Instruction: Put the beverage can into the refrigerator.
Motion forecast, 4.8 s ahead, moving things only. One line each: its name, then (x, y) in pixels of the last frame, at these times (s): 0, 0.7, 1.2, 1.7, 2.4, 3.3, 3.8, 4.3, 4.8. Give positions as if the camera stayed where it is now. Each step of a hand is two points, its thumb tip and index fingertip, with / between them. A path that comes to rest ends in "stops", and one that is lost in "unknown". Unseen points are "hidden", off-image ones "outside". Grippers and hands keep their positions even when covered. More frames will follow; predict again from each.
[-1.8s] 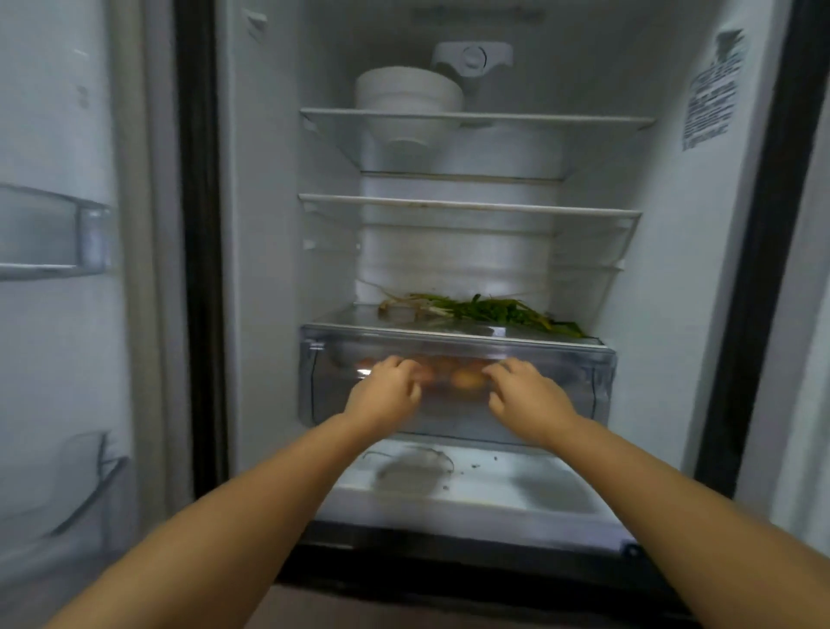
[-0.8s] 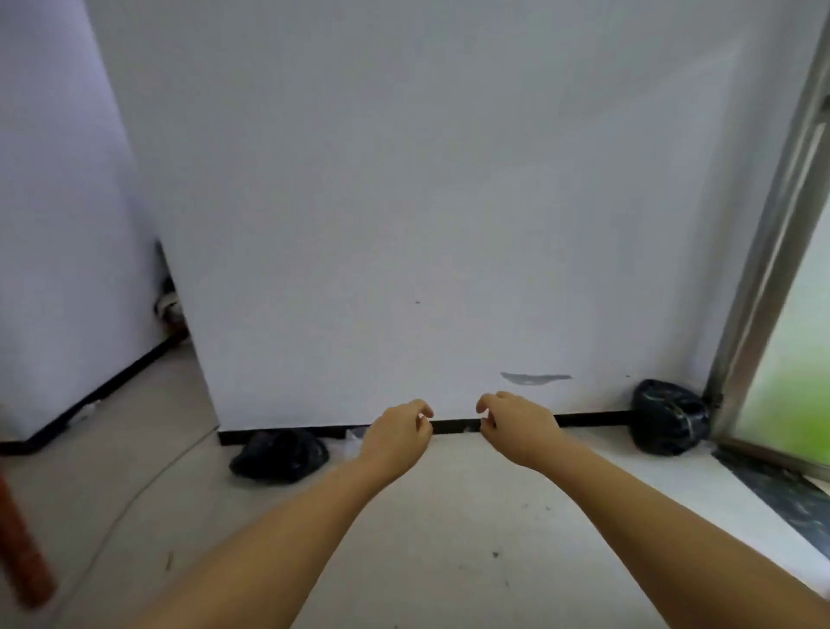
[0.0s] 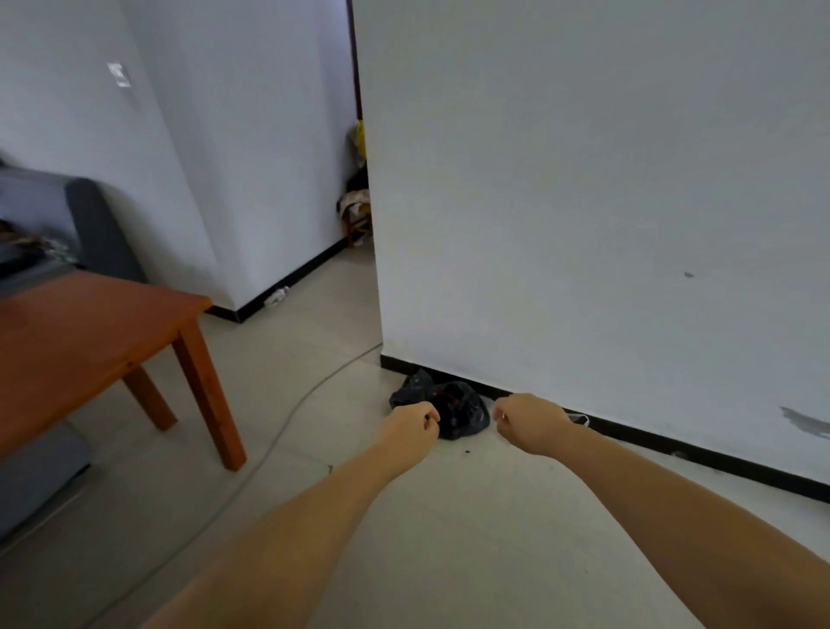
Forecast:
red Coca-Cola can: hidden hidden hidden hidden (439, 392) (435, 396) (439, 395) (421, 390) (426, 379)
red Coca-Cola can: hidden hidden hidden (457, 399) (474, 399) (456, 391) (456, 380) (435, 386) (440, 382)
black plastic bag: (441, 405) (441, 405) (441, 405) (442, 397) (445, 398) (436, 385) stops
left hand: (429, 416)/(438, 418) (402, 313)/(407, 317) (427, 358)/(430, 368) (425, 390)/(439, 385) (428, 392)/(439, 383) (428, 402)/(432, 388) (439, 400)/(439, 390) (422, 396)/(424, 383) (429, 385)/(427, 375)
right hand: (501, 416)/(501, 418) (447, 317)/(446, 324) (461, 353)/(459, 348) (461, 419)/(456, 398) (476, 406)/(480, 387) (448, 400)/(460, 385) (454, 383)/(463, 374) (431, 387)/(436, 378) (432, 386)/(440, 376)

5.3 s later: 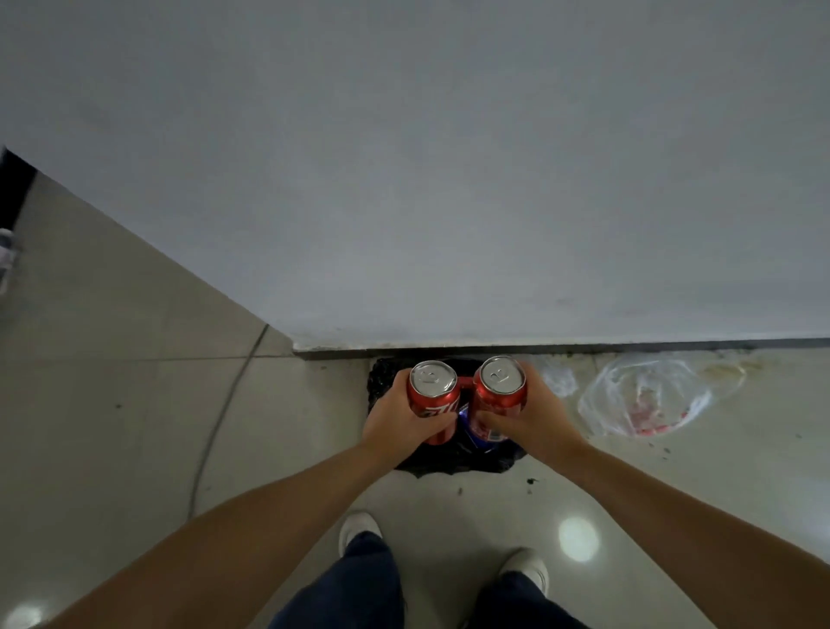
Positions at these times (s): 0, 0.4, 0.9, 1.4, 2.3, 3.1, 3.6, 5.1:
red Coca-Cola can: (433, 399) (542, 360) hidden hidden hidden hidden hidden hidden
red Coca-Cola can: (498, 396) (723, 429) hidden hidden hidden hidden hidden hidden
left hand: (457, 421)/(429, 374) (604, 423)/(537, 294) unknown
right hand: (476, 421)/(496, 370) (690, 496)/(736, 356) unknown

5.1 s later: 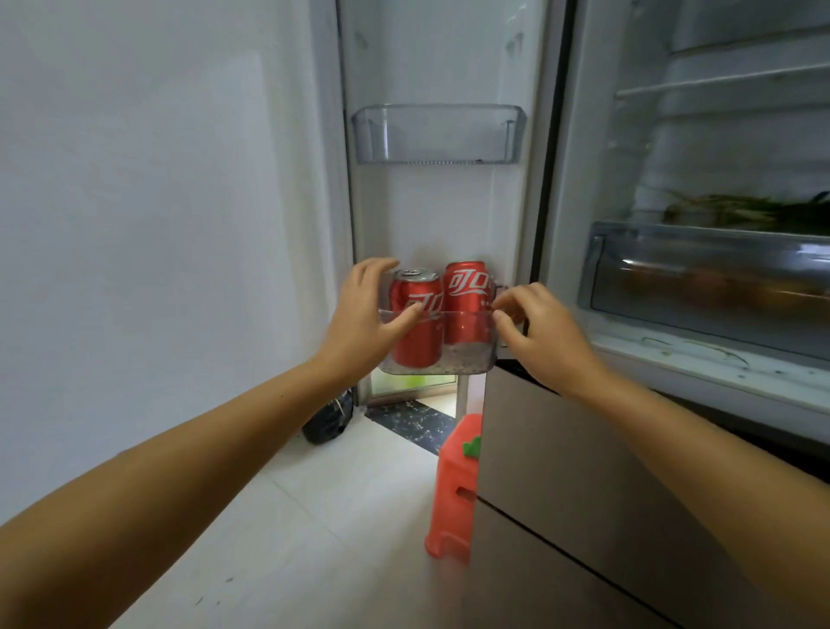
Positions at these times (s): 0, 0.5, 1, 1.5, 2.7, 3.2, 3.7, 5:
left hand: (418, 304)/(398, 265) (386, 428)/(379, 433) outside unknown
right hand: (493, 310)/(491, 308) (433, 445)/(431, 442) outside unknown

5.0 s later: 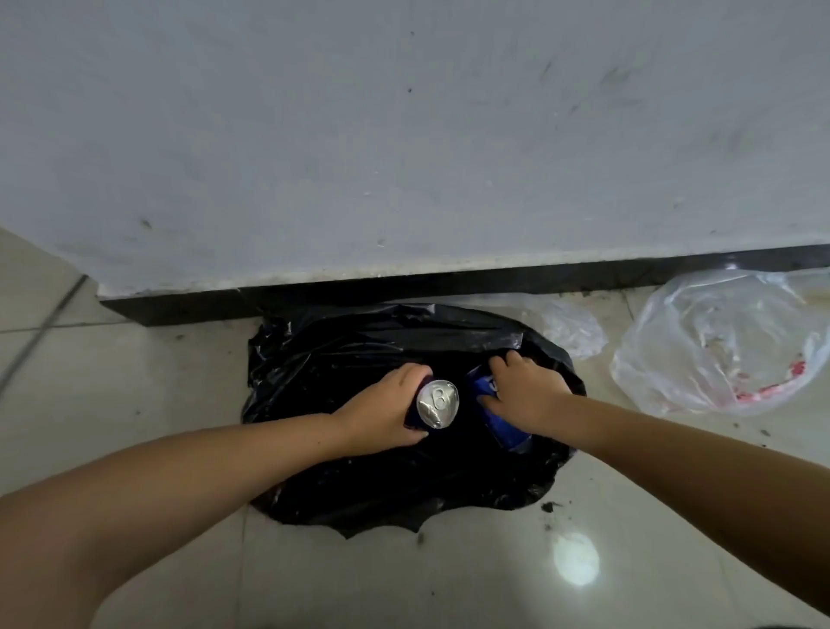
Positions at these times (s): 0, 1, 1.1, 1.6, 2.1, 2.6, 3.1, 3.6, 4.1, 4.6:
blue Pepsi can: (432, 405) (407, 383) (407, 371) (363, 430) hidden hidden hidden hidden hidden hidden
blue Pepsi can: (502, 409) (462, 381) (466, 369) (582, 413) hidden hidden hidden hidden hidden hidden
left hand: (430, 430)/(435, 370) (425, 413)/(407, 360) (427, 402)/(406, 352) (425, 484)/(360, 371) unknown
right hand: (477, 394)/(493, 367) (443, 416)/(459, 362) (442, 402)/(462, 348) (512, 462)/(568, 347) unknown

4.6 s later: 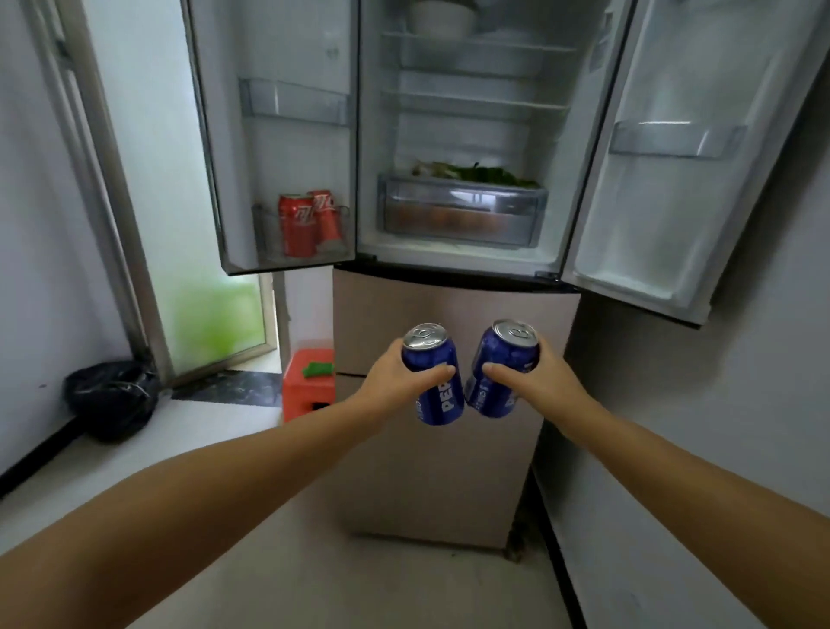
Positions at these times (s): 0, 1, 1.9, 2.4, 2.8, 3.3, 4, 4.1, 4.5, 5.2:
blue Pepsi can: (433, 374) (316, 26) (296, 76) (315, 74) (315, 74) hidden hidden hidden hidden hidden
blue Pepsi can: (502, 368) (353, 50) (340, 80) (341, 80) (341, 80) hidden hidden hidden hidden hidden
left hand: (453, 368)/(431, 337) (334, 33)/outside (307, 76)/(270, 42) (322, 106)/(302, 88) (316, 214)/(302, 210) outside unknown
right hand: (481, 370)/(502, 327) (336, 43)/(343, 23) (327, 89)/(328, 68) (352, 125)/(349, 118) (341, 206)/(336, 209) outside unknown

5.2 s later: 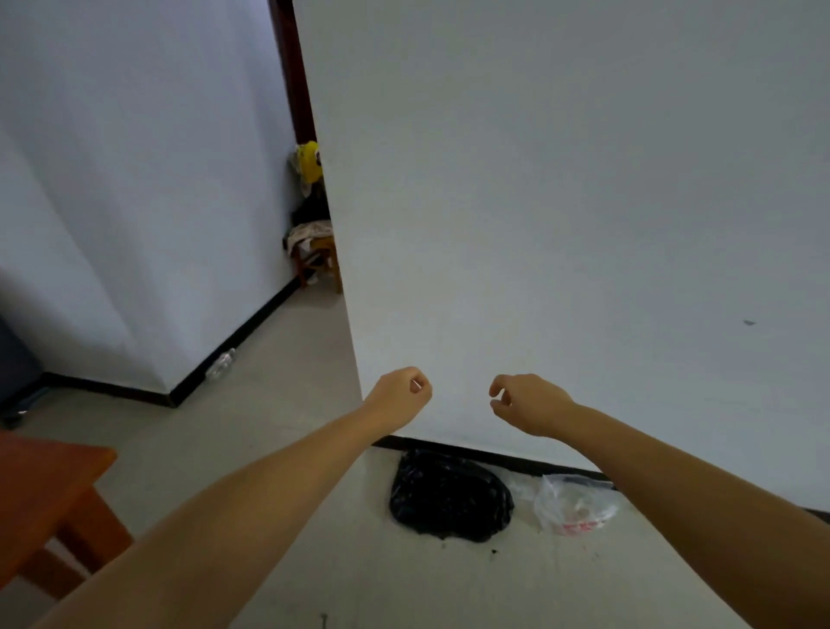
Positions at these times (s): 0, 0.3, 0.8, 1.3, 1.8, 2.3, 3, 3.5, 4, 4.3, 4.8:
red Coca-Cola can: hidden hidden hidden hidden (468, 469) (470, 470) (467, 471) (460, 468) (453, 402) (454, 346) (466, 283)
red Coca-Cola can: hidden hidden hidden hidden (495, 485) (494, 489) (485, 480) (482, 481) (483, 422) (486, 359) (504, 302)
black plastic bag: (450, 495) (450, 495) (450, 495) (450, 495) (451, 478) stops
left hand: (429, 385)/(427, 394) (434, 333)/(433, 339) (441, 368)/(442, 372) (452, 478)/(450, 481) (452, 464)/(467, 456) (463, 475)/(466, 458) (464, 480)/(469, 461) (462, 480)/(462, 462) (459, 415)/(454, 399) (463, 359)/(454, 343) (475, 294)/(470, 275)
right hand: (490, 397)/(490, 390) (480, 340)/(481, 339) (470, 367)/(471, 370) (466, 487)/(466, 491) (492, 490)/(501, 470) (489, 484)/(500, 476) (476, 484)/(489, 471) (472, 485)/(483, 474) (472, 427)/(483, 416) (475, 363)/(488, 354) (491, 300)/(511, 292)

